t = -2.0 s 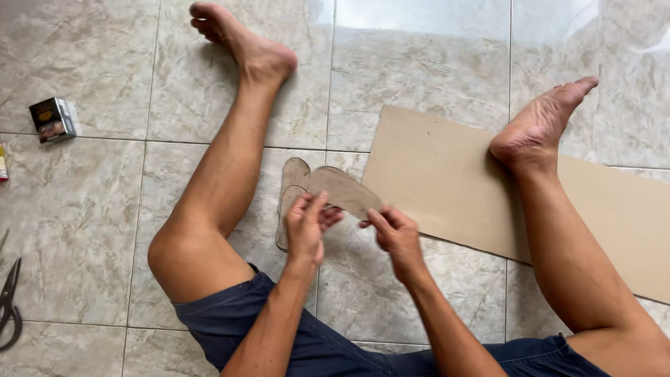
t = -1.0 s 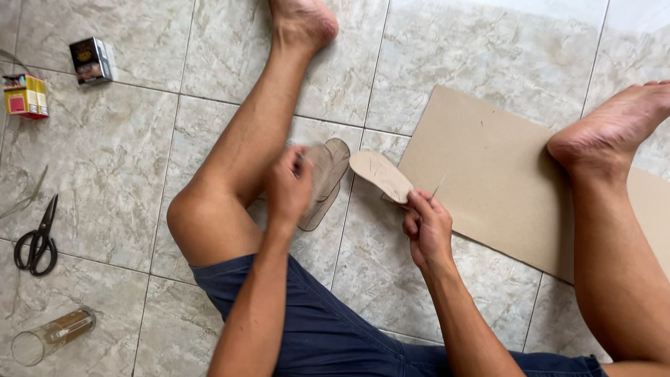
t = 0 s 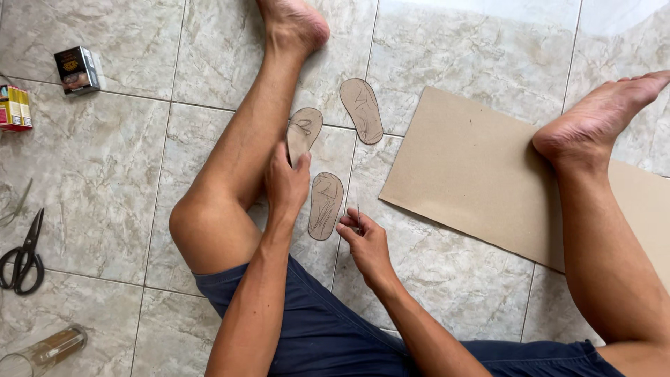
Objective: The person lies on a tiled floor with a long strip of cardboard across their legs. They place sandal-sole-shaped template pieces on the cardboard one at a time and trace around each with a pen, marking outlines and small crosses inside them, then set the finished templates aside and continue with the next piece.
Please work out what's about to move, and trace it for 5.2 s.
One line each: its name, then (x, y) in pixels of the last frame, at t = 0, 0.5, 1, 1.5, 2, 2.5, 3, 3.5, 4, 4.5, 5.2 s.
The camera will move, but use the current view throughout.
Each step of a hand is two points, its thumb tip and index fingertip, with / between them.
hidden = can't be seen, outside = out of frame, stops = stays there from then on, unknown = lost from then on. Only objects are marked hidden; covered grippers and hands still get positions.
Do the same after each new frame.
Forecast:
cardboard sole template with dense scribbles: (325, 206) (327, 202) (330, 209) (340, 215) (316, 211) (404, 212) (398, 213) stops
cardboard sole template with thin lines: (303, 136) (314, 162) (321, 171) (324, 161) (332, 173) stops
thin pen refill: (356, 217) (392, 219) (365, 219) (387, 220) (411, 221) (465, 224) (439, 218) (418, 226) (438, 213) (435, 209) (432, 210)
left hand: (312, 153)/(291, 141) (337, 207)/(316, 168) (337, 225)/(317, 185) (340, 205)/(337, 192) (312, 184)/(351, 176) (400, 199)/(398, 180) (394, 201)/(392, 178) stops
right hand: (340, 226)/(349, 210) (376, 233)/(376, 223) (352, 224)/(351, 217) (357, 212)/(354, 208) (405, 214)/(381, 227) (453, 211)/(443, 208) (410, 202)/(411, 197) (406, 208)/(407, 205) (416, 200)/(417, 196) (411, 197)/(412, 193) (411, 197)/(411, 194)

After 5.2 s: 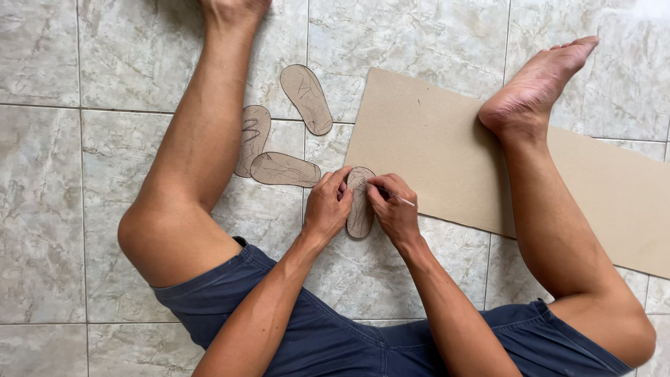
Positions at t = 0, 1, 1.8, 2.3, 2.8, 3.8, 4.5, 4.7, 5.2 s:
cardboard sole template with dense scribbles: (360, 202) (360, 201) (359, 202) (361, 200) (361, 194) (360, 194) (374, 183) stops
thin pen refill: (392, 194) (390, 197) (389, 195) (404, 207) (387, 214) (389, 218) (428, 189) (422, 189) (414, 190)
left hand: (351, 189)/(351, 167) (351, 188)/(350, 166) (352, 187)/(352, 165) (353, 185)/(351, 165) (352, 180)/(348, 166) (351, 180)/(348, 168) (349, 180)/(348, 180) (335, 186)/(331, 174) (349, 199)/(339, 169)
right hand: (370, 184)/(370, 180) (365, 192)/(365, 188) (365, 181)/(365, 179) (377, 198)/(377, 192) (363, 205)/(365, 200) (367, 203)/(368, 198) (404, 195)/(400, 184) (399, 191)/(396, 184) (406, 197)/(415, 179)

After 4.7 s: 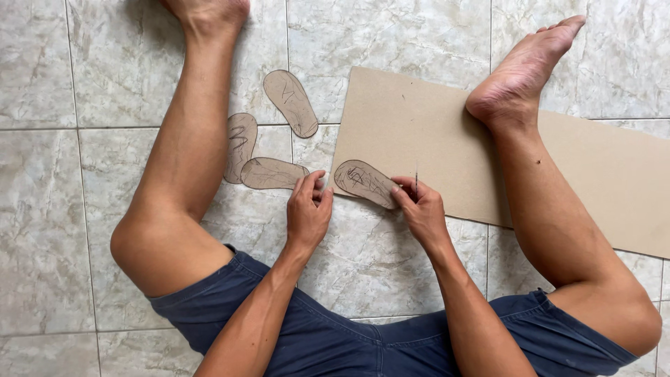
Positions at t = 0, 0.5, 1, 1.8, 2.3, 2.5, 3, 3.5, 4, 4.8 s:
thin pen refill: (417, 184) (409, 186) (401, 188) (401, 185) (401, 184) (402, 185) (403, 185) (403, 187) (400, 187) (353, 153)
left hand: (329, 187)/(324, 175) (344, 199)/(332, 170) (339, 187)/(326, 171) (343, 194)/(333, 171) (341, 193)/(335, 172) (341, 194)/(335, 173) (342, 195)/(330, 168) (340, 192)/(329, 172) (339, 194)/(332, 173) (364, 217)/(373, 190)
right hand: (393, 188)/(390, 181) (401, 194)/(409, 175) (384, 205)/(398, 180) (385, 201)/(395, 178) (386, 200)/(397, 179) (387, 200)/(397, 179) (389, 201)/(399, 177) (388, 200)/(398, 179) (388, 201)/(396, 178) (369, 157)/(359, 139)

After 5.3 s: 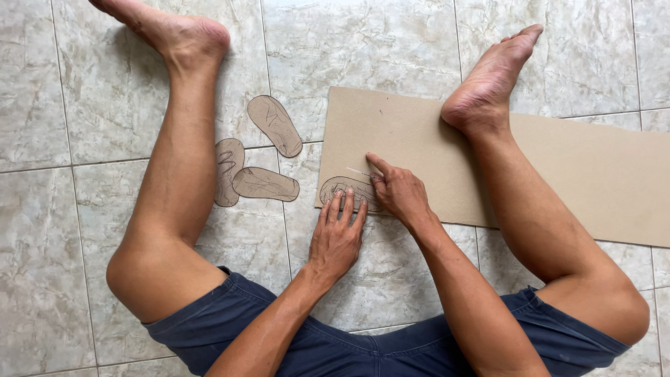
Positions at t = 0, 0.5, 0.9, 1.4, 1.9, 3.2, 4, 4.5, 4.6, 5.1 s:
cardboard sole template with dense scribbles: (355, 195) (353, 195) (346, 195) (347, 195) (352, 192) (354, 200) (359, 97) (343, 128) stops
thin pen refill: (364, 174) (376, 190) (359, 205) (361, 204) (372, 205) (363, 197) (367, 121) (347, 108) stops
left hand: (357, 227)/(363, 201) (356, 227)/(361, 201) (349, 228)/(354, 200) (349, 228)/(354, 200) (357, 227)/(361, 200) (353, 220)/(349, 191) (337, 207)/(327, 179) (342, 187)/(325, 157) (341, 181)/(324, 153) (339, 183)/(326, 157)
right hand: (373, 177)/(370, 156) (377, 189)/(376, 175) (369, 206)/(374, 182) (368, 209)/(374, 184) (376, 209)/(381, 185) (370, 216)/(380, 196) (358, 116)/(374, 104) (342, 127)/(356, 91) (343, 131)/(354, 96) (345, 132)/(352, 96)

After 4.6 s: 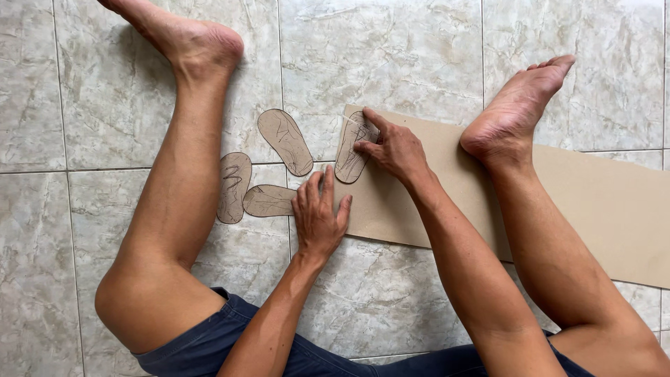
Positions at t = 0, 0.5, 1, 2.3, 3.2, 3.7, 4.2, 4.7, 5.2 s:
cardboard sole template with dense scribbles: (355, 147) (357, 148) (356, 145) (356, 141) (367, 121) (323, 183) (383, 255) (358, 237) (375, 228)
long cardboard strip: (557, 207) (557, 207) (557, 207) (557, 207) (546, 207) (606, 45) (535, 47) (495, 13) outside
thin pen refill: (359, 125) (360, 127) (359, 126) (392, 233) (450, 230) (499, 169) (504, 187) (489, 155) (488, 164)
left hand: (349, 199)/(333, 169) (347, 200)/(336, 173) (344, 198)/(332, 170) (335, 184)/(321, 161) (366, 124)/(367, 116) (330, 191)/(328, 174) (382, 256)/(383, 253) (364, 237)/(361, 238) (383, 230)/(384, 226)
right hand: (355, 147)/(368, 110) (357, 148)/(367, 111) (353, 143)/(367, 105) (382, 236)/(368, 233) (453, 219)/(422, 232) (477, 160)/(468, 173) (484, 178)/(479, 190) (477, 131)/(485, 153) (465, 156)/(476, 152)

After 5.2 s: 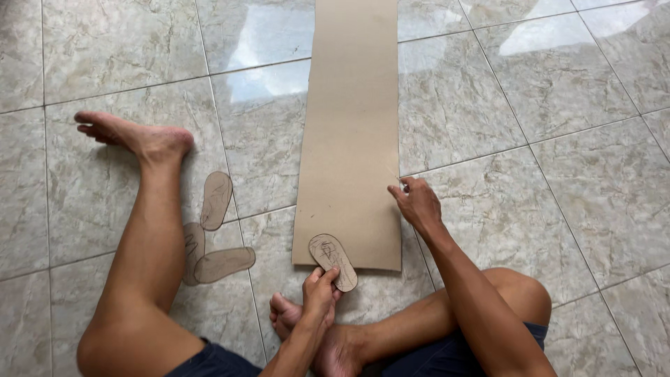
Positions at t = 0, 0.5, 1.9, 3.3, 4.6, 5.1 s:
cardboard sole template with dense scribbles: (333, 263) (339, 244) (332, 252) (331, 255) (329, 266) (332, 257)
thin pen refill: (403, 185) hidden (364, 251) (376, 254) hidden (387, 273)
left hand: (338, 262)/(341, 259) (322, 251)/(340, 244) (308, 267)/(300, 247) (332, 283)/(339, 261) (344, 290)/(350, 258) (342, 279)/(348, 259)
right hand: (382, 183)/(394, 179) (369, 269)/(368, 248) (355, 267)/(361, 246) (366, 251)/(368, 253) (300, 243)/(313, 251) (371, 277)/(362, 281)

